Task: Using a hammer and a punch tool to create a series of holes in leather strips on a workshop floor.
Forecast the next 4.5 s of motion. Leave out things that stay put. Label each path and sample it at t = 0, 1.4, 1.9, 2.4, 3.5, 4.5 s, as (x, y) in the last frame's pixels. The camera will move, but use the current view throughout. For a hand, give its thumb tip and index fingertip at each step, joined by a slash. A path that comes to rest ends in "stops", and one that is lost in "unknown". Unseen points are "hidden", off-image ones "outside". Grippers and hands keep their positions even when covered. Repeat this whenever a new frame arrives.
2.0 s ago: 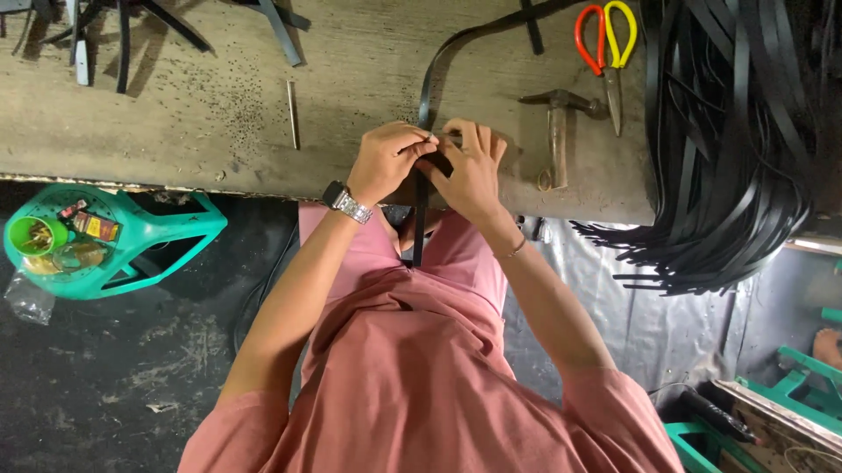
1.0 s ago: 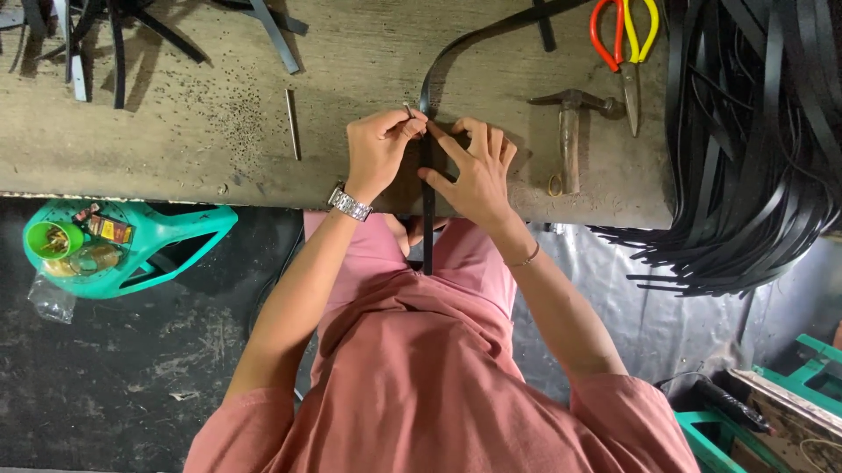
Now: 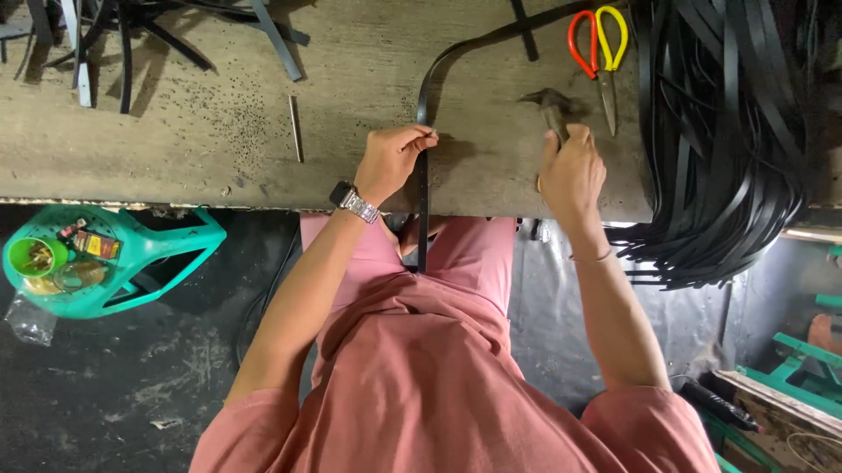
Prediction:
claw hammer with wooden handle: (555, 124) (539, 115) (543, 132) stops
thin metal hole punch: (432, 134) (432, 131) (433, 131) (398, 117) (395, 127) (413, 123)
left hand: (432, 134)/(430, 144) (436, 137)/(434, 141) (438, 134)/(432, 134) (398, 108)/(403, 109) (395, 118)/(401, 118) (416, 116)/(421, 116)
right hand: (549, 137)/(565, 131) (525, 141)/(546, 148) (428, 153)/(429, 117) (411, 172)/(419, 134) (414, 177)/(420, 131) (414, 182)/(434, 150)

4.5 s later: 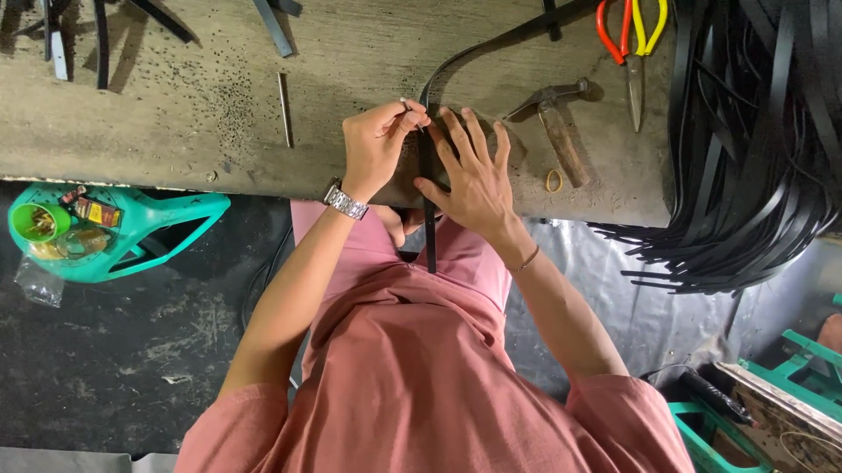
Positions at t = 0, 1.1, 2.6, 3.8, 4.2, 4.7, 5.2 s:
claw hammer with wooden handle: (559, 127) (559, 127) (541, 123) (479, 150) (528, 129) (480, 140) (571, 104)
thin metal hole punch: (413, 116) (409, 108) (430, 120) (436, 127) (436, 122) (435, 127) (435, 129)
left hand: (416, 108)/(423, 108) (409, 101)/(414, 103) (433, 124)/(430, 132) (438, 138)/(426, 146) (440, 137)/(437, 137) (437, 136)/(436, 136) (441, 132)/(442, 126)
right hand: (413, 179)/(438, 142) (414, 180)/(432, 129) (540, 149)/(558, 146) (464, 188)/(487, 189) (552, 186)/(555, 198) (497, 207)/(504, 202) (544, 150)/(553, 120)

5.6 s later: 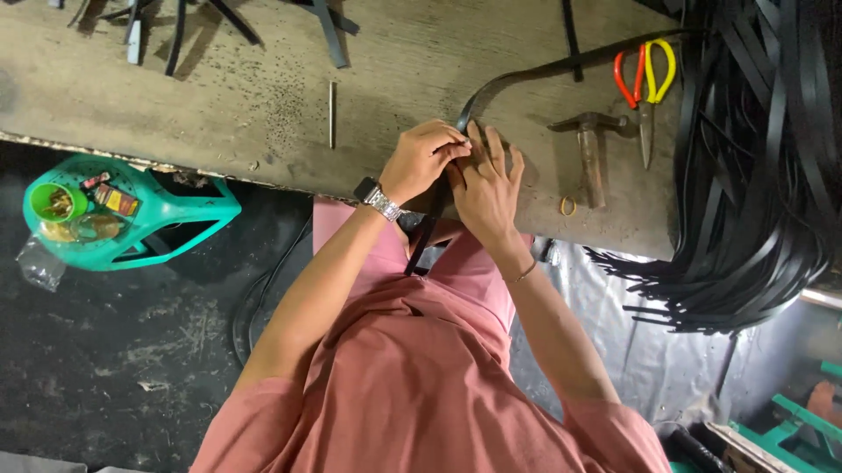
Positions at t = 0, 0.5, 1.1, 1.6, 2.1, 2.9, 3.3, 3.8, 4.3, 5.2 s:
thin metal hole punch: (466, 143) (408, 97) (396, 110) (396, 110) (396, 110) (396, 110) (396, 110) (402, 96) (439, 112) (454, 117)
long black leather strip: (466, 116) (459, 131) (475, 132) (504, 126) (462, 109) (472, 121) (463, 122) (458, 120) stops
left hand: (469, 146)/(462, 144) (420, 109)/(405, 112) (474, 149)/(461, 159) (461, 194)/(461, 182) (450, 182)/(440, 185) (420, 169)/(410, 168) (400, 126)/(388, 120) (400, 105)/(387, 112) (443, 99)/(445, 108) (458, 113)/(453, 106)
right hand: (449, 163)/(457, 155) (449, 165)/(467, 133) (469, 168)/(472, 152) (525, 87)/(510, 81) (465, 54)/(458, 42) (458, 175)/(469, 140) (448, 177)/(462, 131) (444, 193)/(458, 132) stops

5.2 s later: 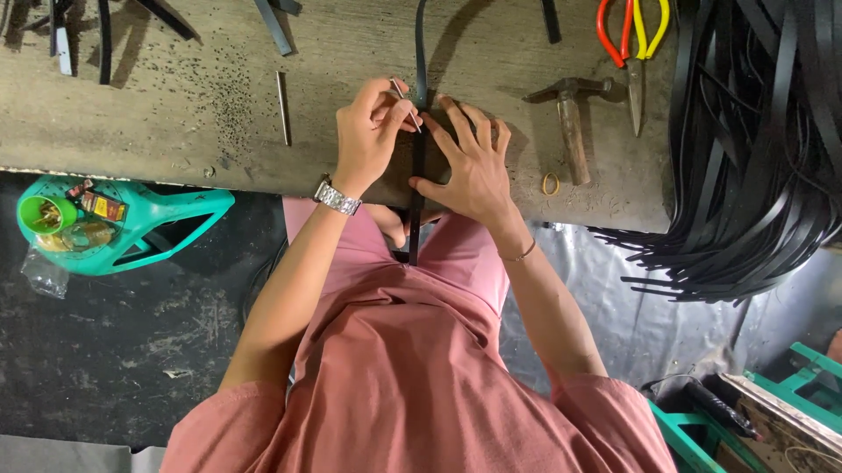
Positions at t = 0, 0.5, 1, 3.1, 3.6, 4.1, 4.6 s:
claw hammer with wooden handle: (571, 124) (571, 124) (571, 124) (478, 139) (548, 99) (544, 116) (544, 116)
thin metal hole punch: (407, 105) (411, 107) (421, 110) (430, 121) (424, 115) (408, 100) (397, 81)
long black leather strip: (422, 97) (422, 97) (422, 91) (417, 92) (414, 79) stops
left hand: (409, 101)/(406, 92) (412, 106)/(413, 103) (426, 117)/(426, 118) (435, 128)/(424, 133) (420, 123)/(429, 95) (415, 99)/(414, 107) (397, 74)/(402, 74)
right hand: (410, 180)/(423, 116) (409, 178)/(424, 117) (473, 134)/(497, 100) (473, 163)/(496, 172) (503, 134)/(511, 108) (417, 143)/(429, 121) (415, 139)/(425, 101)

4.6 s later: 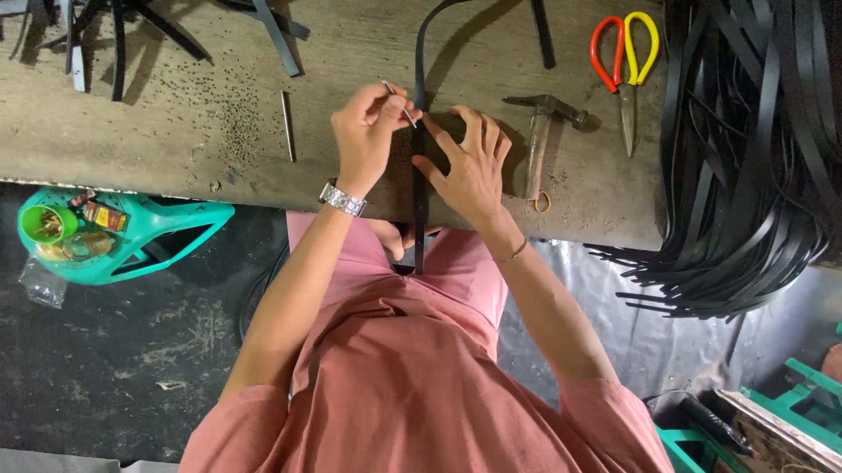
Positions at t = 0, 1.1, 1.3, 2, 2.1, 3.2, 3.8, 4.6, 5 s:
claw hammer with wooden handle: (539, 138) (539, 138) (542, 133) (463, 128) (465, 133) (546, 125) (552, 133) stops
thin metal hole punch: (400, 104) (421, 112) (425, 116) (424, 118) (424, 121) (427, 112) (374, 79) (405, 84) (415, 88)
long black leather strip: (420, 102) (420, 96) (418, 96) (416, 95) (416, 95) (416, 81) (418, 90) (416, 75) (415, 71)
left hand: (400, 97)/(405, 97) (427, 112)/(425, 121) (424, 115)/(428, 119) (427, 121)/(424, 125) (430, 124)/(426, 127) (405, 123)/(423, 99) (374, 70)/(387, 76) (407, 78)/(414, 80) (420, 89)/(427, 94)
right hand: (416, 157)/(426, 121) (447, 145)/(461, 105) (527, 147)/(558, 127) (466, 154)/(482, 161) (468, 158)/(487, 161) (535, 144)/(553, 121) (412, 142)/(427, 119) (413, 141)/(428, 112) (417, 141)/(433, 116)

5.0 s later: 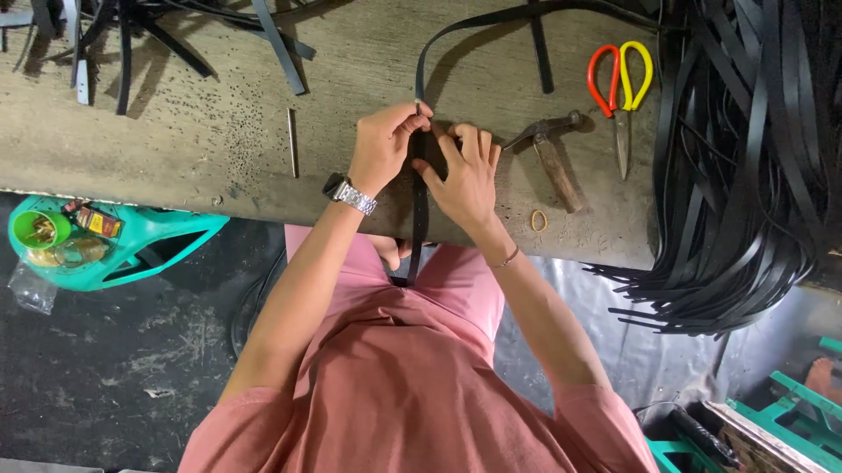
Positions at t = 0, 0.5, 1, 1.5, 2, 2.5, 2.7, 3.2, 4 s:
claw hammer with wooden handle: (551, 156) (547, 152) (463, 137) (517, 130) (568, 135) (481, 158) (541, 123) (533, 140) (533, 140)
thin metal hole punch: (420, 112) (422, 120) (424, 129) (425, 125) (428, 124) (426, 131) (427, 123) (402, 122) (312, 120)
long black leather strip: (420, 95) (419, 99) (418, 103) (418, 100) (418, 98) (418, 100) (416, 92) (418, 103) (426, 124)
left hand: (424, 113)/(431, 118) (420, 123)/(427, 131) (419, 129)/(427, 140) (428, 129)/(426, 138) (429, 132)/(428, 137) (426, 132)/(429, 130) (414, 123)/(429, 120) (396, 102)/(404, 117) (384, 163)/(394, 164)
right hand: (419, 161)/(435, 138) (543, 166)/(563, 173) (456, 162)/(478, 182) (476, 163)/(500, 175) (542, 170)/(541, 187) (482, 174)/(499, 196) (526, 151)/(551, 139) (421, 170)/(426, 172) (432, 194)/(434, 189)

